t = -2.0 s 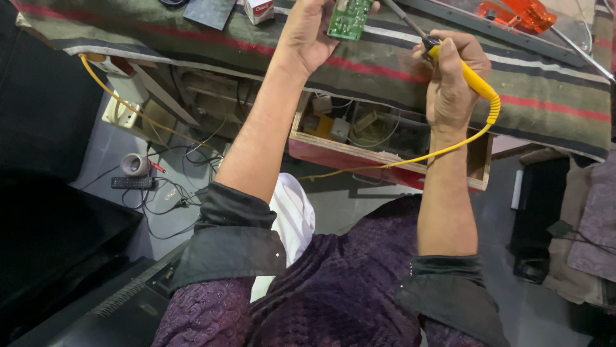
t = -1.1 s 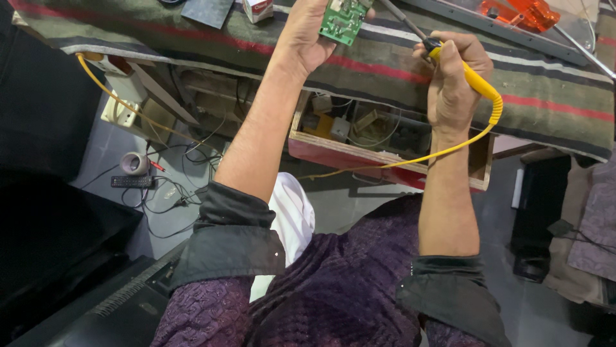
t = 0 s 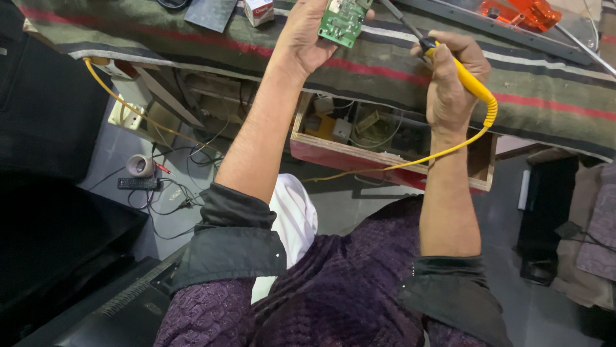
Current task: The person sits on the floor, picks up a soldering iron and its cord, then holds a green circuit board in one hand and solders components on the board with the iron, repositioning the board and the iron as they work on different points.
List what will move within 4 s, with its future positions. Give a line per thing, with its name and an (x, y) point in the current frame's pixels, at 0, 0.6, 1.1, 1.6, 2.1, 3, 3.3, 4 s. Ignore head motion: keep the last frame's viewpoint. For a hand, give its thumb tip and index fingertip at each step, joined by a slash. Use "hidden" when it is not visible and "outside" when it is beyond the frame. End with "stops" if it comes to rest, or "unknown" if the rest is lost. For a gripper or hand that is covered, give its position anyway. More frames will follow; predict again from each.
green circuit board: (344, 20) (344, 21) (344, 20) (343, 18) (344, 19) (336, 29) stops
yellow-handled soldering iron: (447, 61) (446, 59) (445, 59) (444, 62) (436, 61) (528, 70) (534, 71) (529, 80)
right hand: (441, 50)/(436, 37) (443, 48)/(436, 38) (439, 49)/(435, 37) (437, 49)/(431, 40) (428, 50)/(424, 40) (538, 62)/(527, 50) (546, 62)/(534, 52) (538, 67)/(527, 58)

